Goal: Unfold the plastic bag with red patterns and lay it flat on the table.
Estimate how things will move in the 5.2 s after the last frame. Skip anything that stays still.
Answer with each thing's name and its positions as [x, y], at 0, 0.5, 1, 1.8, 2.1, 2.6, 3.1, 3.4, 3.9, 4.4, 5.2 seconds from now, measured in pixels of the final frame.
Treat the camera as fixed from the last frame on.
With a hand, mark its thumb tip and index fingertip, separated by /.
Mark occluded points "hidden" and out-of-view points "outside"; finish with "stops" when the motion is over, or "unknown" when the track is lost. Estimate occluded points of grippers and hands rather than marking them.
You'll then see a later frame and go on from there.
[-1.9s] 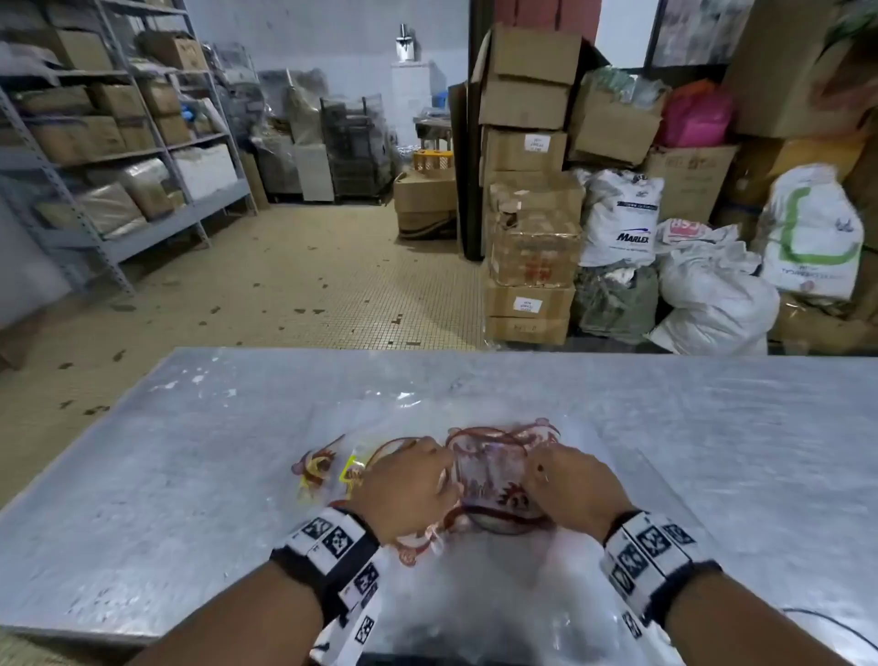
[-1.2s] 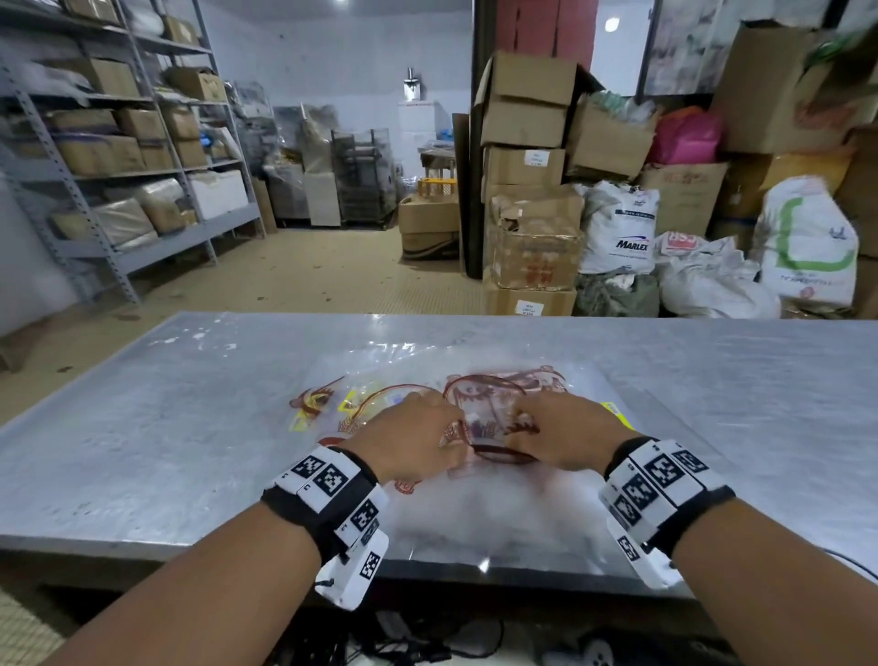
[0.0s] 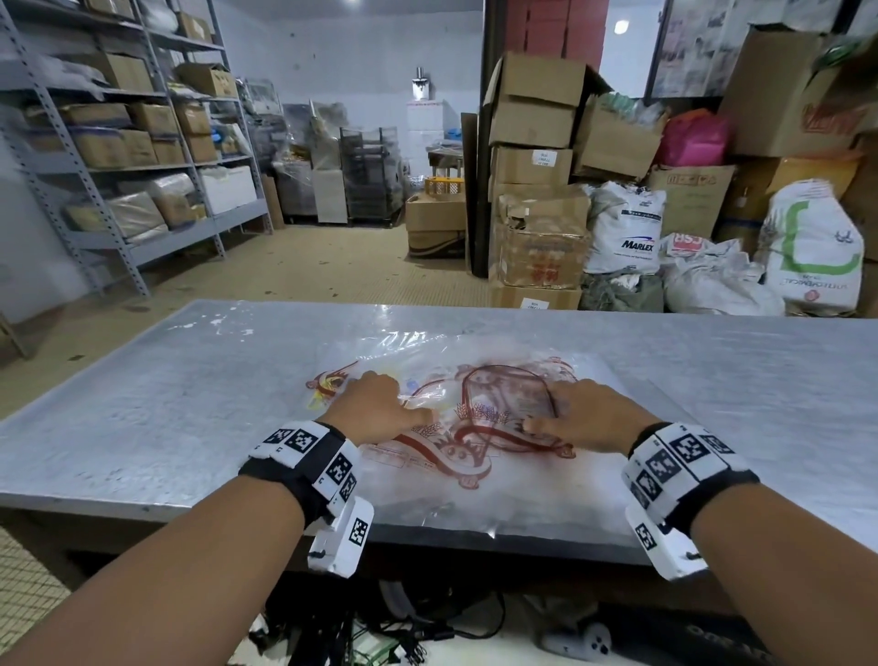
clear plastic bags with red patterns: [487, 416] [486, 414] [480, 412] [486, 413] [481, 407] [486, 383] [491, 365] [496, 355] [497, 380] [504, 377] [525, 370]
left hand: [435, 413]/[392, 418] [432, 383]/[431, 379] [441, 390]/[414, 363] [452, 391]/[439, 374] [446, 385]/[438, 370] [447, 364]/[442, 346] [450, 354]/[445, 326] [457, 344]/[454, 317] [466, 335]/[449, 295] [469, 318]/[453, 252] [478, 331]/[476, 321]
right hand: [520, 423]/[543, 398] [525, 422]/[534, 400] [527, 399]/[540, 397] [540, 382]/[556, 400] [526, 386]/[541, 396] [527, 343]/[528, 365] [525, 351]/[531, 350] [533, 338]/[563, 286] [533, 323]/[536, 308] [543, 306]/[546, 281] [578, 286]/[570, 293]

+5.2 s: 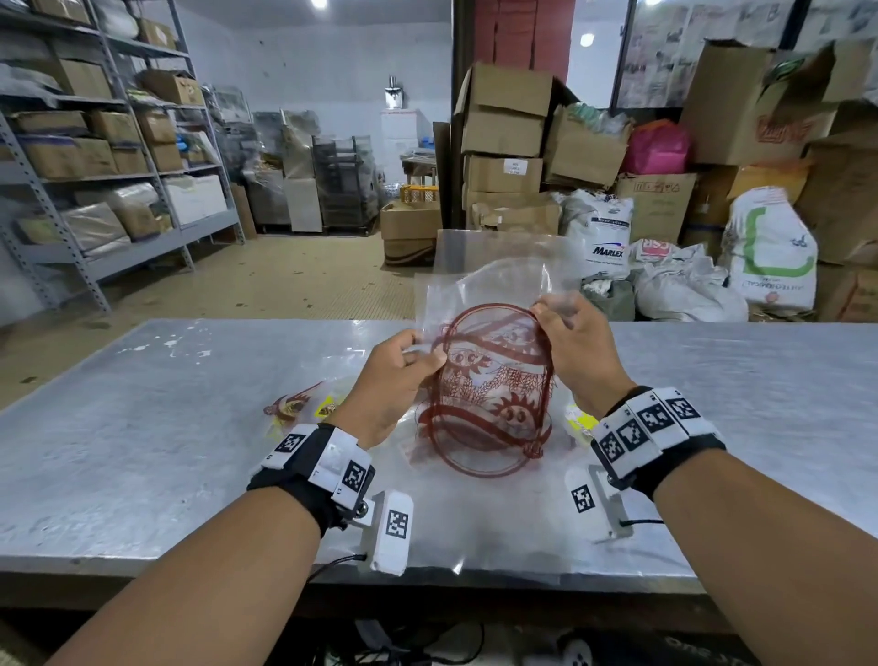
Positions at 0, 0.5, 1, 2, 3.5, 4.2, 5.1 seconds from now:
clear plastic bags with red patterns: [490, 390] [546, 385] [588, 437] [488, 419] [355, 382] [370, 395] [386, 391]
left hand: [441, 351]/[440, 340] [510, 339]/[489, 326] [464, 415]/[452, 393] [422, 353]/[410, 304] [269, 362]/[263, 352] [286, 374]/[268, 365] [297, 373]/[285, 359]
right hand: [541, 303]/[533, 310] [593, 324]/[585, 336] [629, 378]/[624, 387] [450, 336]/[439, 319] [454, 319]/[457, 319] [451, 322]/[446, 316] [458, 333]/[458, 319]

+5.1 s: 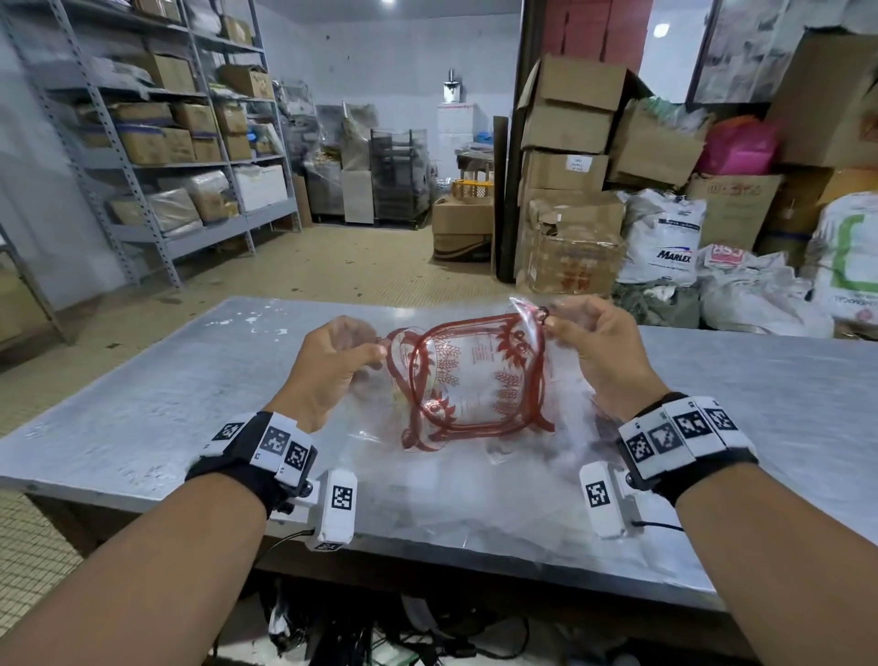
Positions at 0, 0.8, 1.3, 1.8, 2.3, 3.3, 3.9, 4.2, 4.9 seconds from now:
clear plastic bags with red patterns: [469, 379] [467, 357] [479, 358] [445, 327] [332, 324] [286, 326] [285, 335] [277, 327] [287, 320]
left hand: [385, 355]/[374, 340] [385, 343]/[381, 337] [390, 352]/[387, 347] [338, 305]/[341, 299] [229, 293]/[222, 274] [226, 305]/[231, 285] [230, 317]/[229, 296] [232, 355]/[238, 339] [233, 337]/[238, 335]
right hand: [545, 327]/[548, 313] [549, 320]/[547, 327] [559, 322]/[557, 326] [554, 288]/[551, 282] [421, 282]/[421, 275] [343, 303]/[348, 290] [332, 309]/[350, 292] [292, 356]/[292, 329] [301, 339]/[310, 333]

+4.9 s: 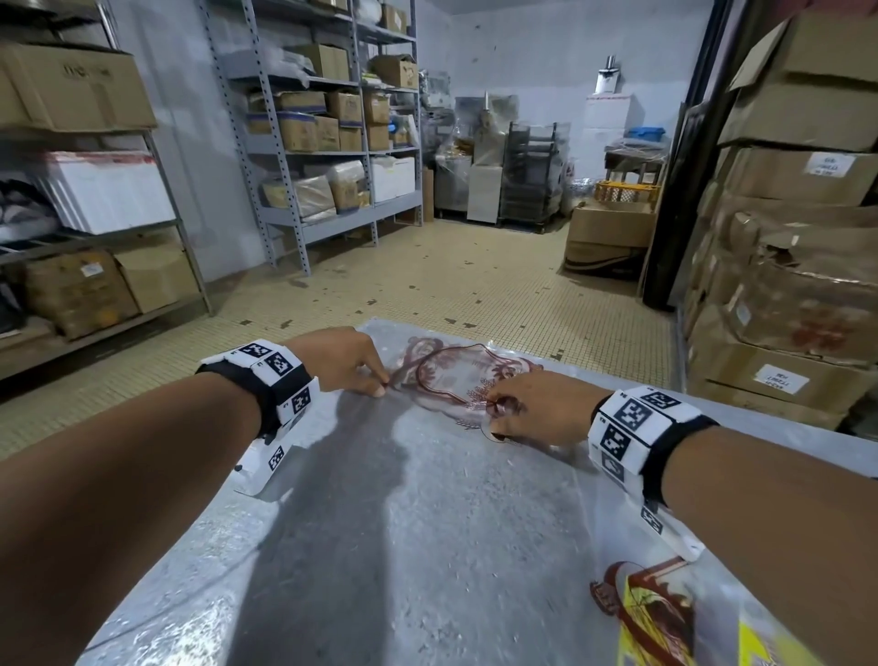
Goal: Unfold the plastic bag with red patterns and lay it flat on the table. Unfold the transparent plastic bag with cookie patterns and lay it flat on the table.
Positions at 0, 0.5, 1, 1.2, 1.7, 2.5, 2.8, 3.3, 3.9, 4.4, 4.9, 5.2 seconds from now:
clear plastic bags with red patterns: [458, 379] [463, 375] [464, 369] [463, 370] [476, 387] stops
clear plastic bags with white cookie labels: outside outside outside outside outside outside outside [831, 665] outside [848, 632] [855, 636] outside
left hand: [381, 395]/[385, 387] [413, 405]/[418, 393] [413, 403]/[416, 391] [410, 400]/[412, 394] [454, 369]/[458, 381] outside outside outside outside outside unknown
right hand: [485, 423]/[491, 406] [481, 430]/[478, 401] [474, 431]/[478, 404] [482, 421]/[481, 407] [547, 383]/[551, 374] outside outside unknown

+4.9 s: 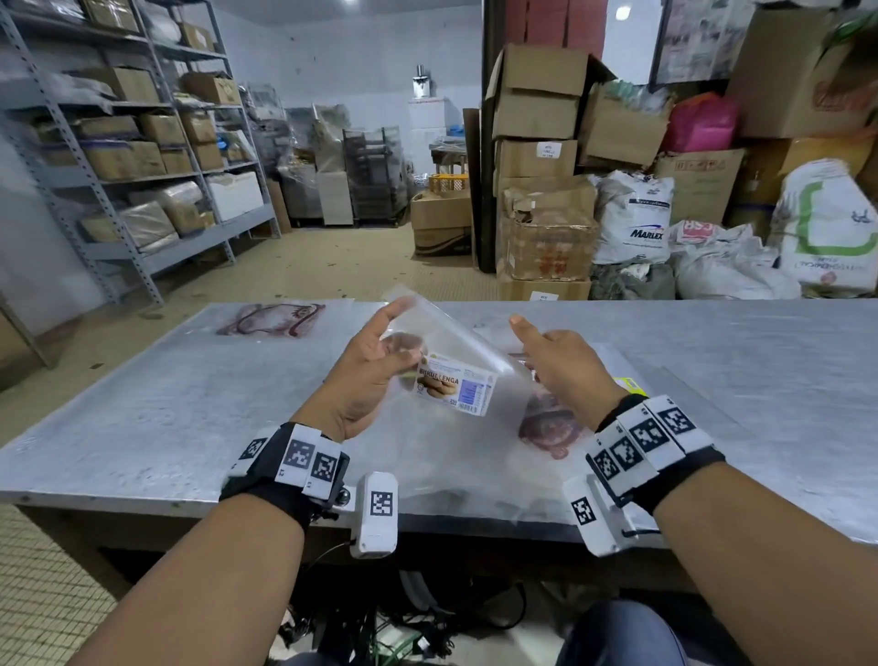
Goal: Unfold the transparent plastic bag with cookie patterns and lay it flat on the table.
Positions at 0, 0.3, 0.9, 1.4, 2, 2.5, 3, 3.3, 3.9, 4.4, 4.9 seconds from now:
clear plastic bags with white cookie labels: [457, 378] [460, 358] [455, 351] [456, 334] [458, 308] [462, 316] [459, 367] [459, 340] [529, 356] [492, 359] [490, 351]
left hand: [426, 356]/[420, 298] [422, 347]/[412, 286] [432, 348]/[422, 304] [427, 328]/[423, 300] [428, 302]/[424, 287] [423, 291]/[412, 285] [418, 318]/[417, 309] [404, 289]/[400, 286] [466, 315]/[474, 272] [413, 324]/[412, 328] [413, 337]/[405, 325]
right hand: [513, 312]/[526, 361] [511, 311]/[521, 350] [503, 290]/[507, 316] [488, 280]/[502, 261] [523, 234]/[508, 267] [517, 247]/[517, 269] [502, 304]/[501, 308] [498, 292]/[498, 300] [509, 301]/[511, 301] [588, 344]/[590, 335] [587, 319]/[589, 313]

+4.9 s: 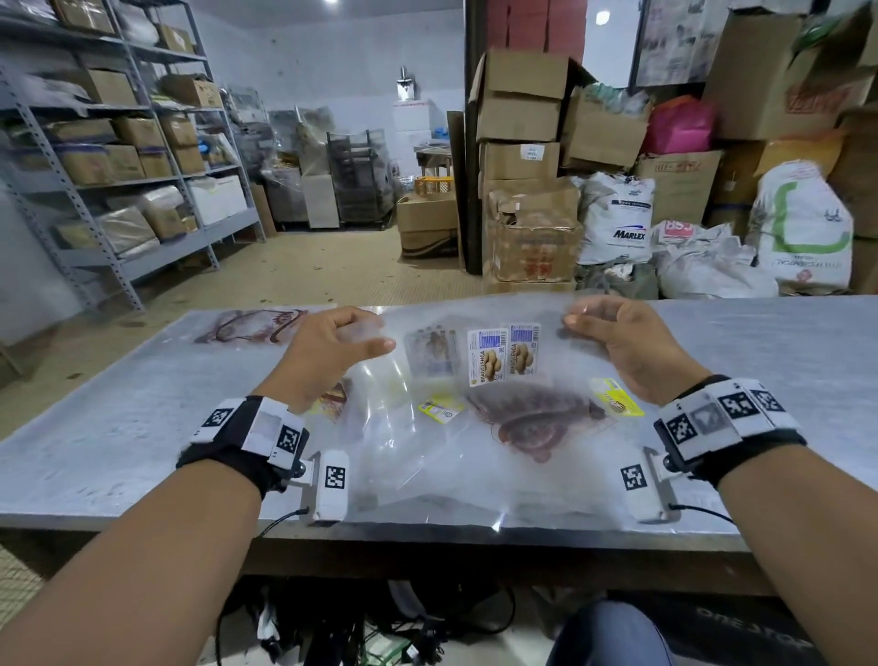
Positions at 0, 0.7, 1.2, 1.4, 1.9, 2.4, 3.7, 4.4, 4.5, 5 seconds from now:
clear plastic bags with white cookie labels: [472, 356] [476, 372] [473, 363] [474, 362] [477, 369] [420, 272] [411, 319] [404, 318] stops
left hand: [393, 343]/[384, 331] [394, 350]/[383, 332] [387, 345]/[374, 325] [385, 349]/[377, 334] [381, 349]/[380, 335] [317, 261]/[315, 247] [351, 317]/[345, 298] [336, 320]/[338, 312] stops
right hand: [567, 322]/[568, 316] [570, 332]/[578, 311] [570, 333]/[576, 316] [568, 342]/[569, 328] [570, 346]/[570, 332] [512, 245]/[512, 229] [473, 313]/[479, 306] [465, 321]/[477, 321] stops

